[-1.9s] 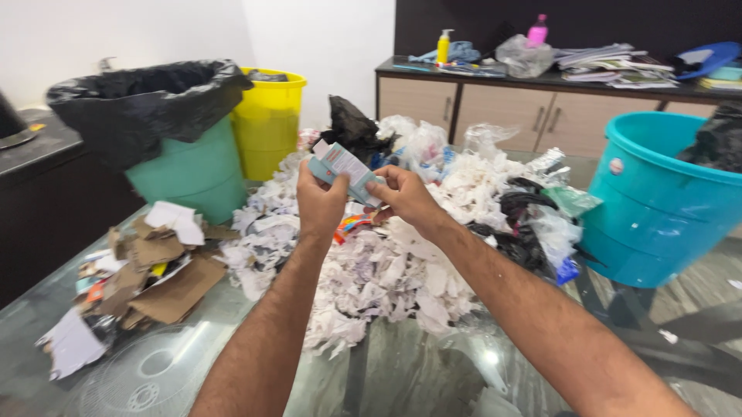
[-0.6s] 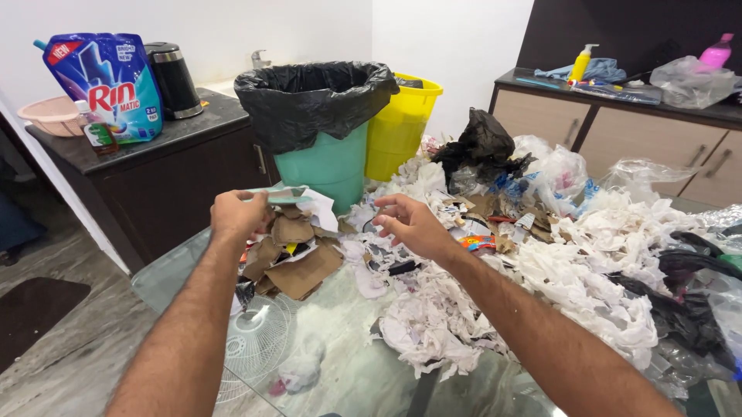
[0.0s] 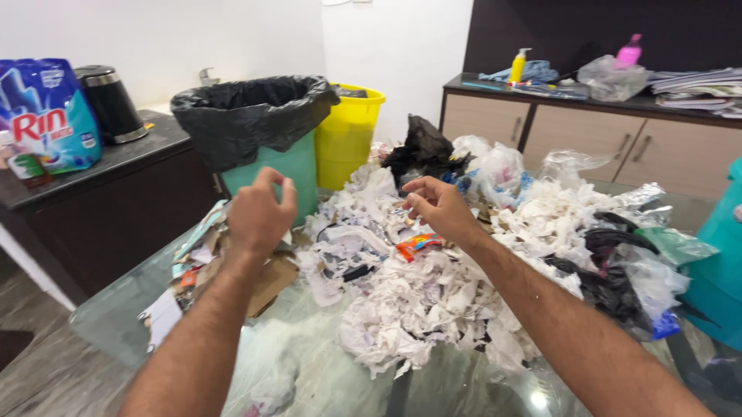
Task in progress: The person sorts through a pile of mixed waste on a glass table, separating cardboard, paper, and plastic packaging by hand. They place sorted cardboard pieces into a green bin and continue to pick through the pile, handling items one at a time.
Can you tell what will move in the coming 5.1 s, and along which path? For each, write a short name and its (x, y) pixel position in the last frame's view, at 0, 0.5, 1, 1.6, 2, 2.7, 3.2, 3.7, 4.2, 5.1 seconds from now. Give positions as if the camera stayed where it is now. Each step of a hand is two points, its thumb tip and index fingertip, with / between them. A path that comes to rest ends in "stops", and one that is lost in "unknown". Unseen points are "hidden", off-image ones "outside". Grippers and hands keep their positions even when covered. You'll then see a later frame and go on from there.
black cardboard piece with white label: hidden hidden (433, 232) (434, 217) (456, 183) (351, 182) (251, 191) (240, 226) stops
left hand: (287, 181)/(279, 183) (419, 229)/(414, 225) (439, 262)/(428, 222) (433, 248)/(425, 207) (440, 205)/(419, 173) (348, 183)/(347, 178) (230, 225)/(197, 200) (253, 262)/(225, 237) (269, 250)/(250, 229) (436, 232)/(427, 211)
right hand: (412, 198)/(406, 192) (467, 199)/(461, 196) (447, 213)/(444, 208) (441, 213)/(446, 205) (474, 170)/(475, 170) (380, 175)/(378, 172) (288, 194)/(282, 188) (265, 238)/(266, 222) (305, 226)/(298, 205) (457, 239)/(456, 221)

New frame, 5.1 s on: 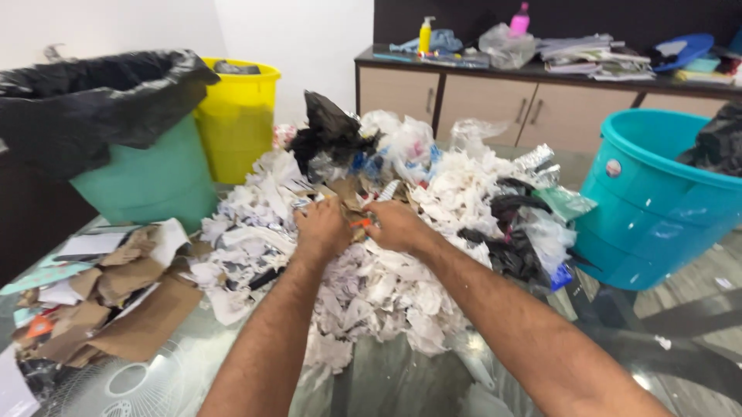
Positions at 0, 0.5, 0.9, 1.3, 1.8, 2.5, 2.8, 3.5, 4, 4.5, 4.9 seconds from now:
brown cardboard piece with black printed tape: (344, 192) (331, 189) (351, 184) (335, 183) (258, 204) (106, 225) (95, 254) (77, 249) stops
bunch of crumpled white tissue paper: (400, 290) (400, 290) (400, 290) (400, 290) (400, 290) (400, 290) (400, 290) (400, 290) (400, 290) (418, 275) (478, 227)
left hand: (347, 221)/(335, 200) (329, 185)/(318, 179) (340, 176)/(331, 171) (312, 157)/(324, 172) (248, 191)/(239, 189) (156, 295)/(116, 253) (134, 283)/(94, 265) (232, 249)/(212, 237) (363, 268)/(340, 234) (342, 252)/(331, 232) (349, 254)/(336, 235)
right hand: (366, 228)/(364, 208) (374, 205)/(375, 188) (360, 183)/(358, 173) (345, 173)/(343, 165) (267, 199)/(266, 194) (132, 227)/(129, 217) (136, 285)/(113, 250) (252, 232)/(238, 216) (405, 311)/(389, 236) (420, 253)/(406, 216) (494, 198)/(483, 174)

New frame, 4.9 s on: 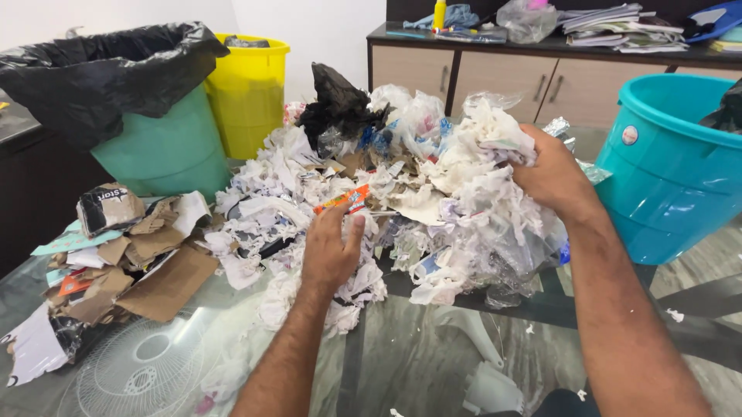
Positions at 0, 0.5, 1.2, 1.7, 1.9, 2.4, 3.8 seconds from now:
bunch of crumpled white tissue paper: (487, 185) (473, 216) stops
small brown cardboard strip: hidden hidden (383, 218) (390, 219) (380, 207) (361, 210) (351, 205)
left hand: (361, 218)/(349, 201) (363, 234)/(352, 207) (359, 236)/(351, 218) (383, 230)/(362, 196) (371, 217)/(366, 210) (361, 219)/(351, 201) (348, 215)/(335, 193)
right hand: (505, 161)/(494, 138) (443, 187)/(430, 166) (392, 253)/(386, 225) (404, 212)/(401, 205) (401, 210)/(394, 204) (438, 293)/(424, 253) (403, 246)/(389, 235)

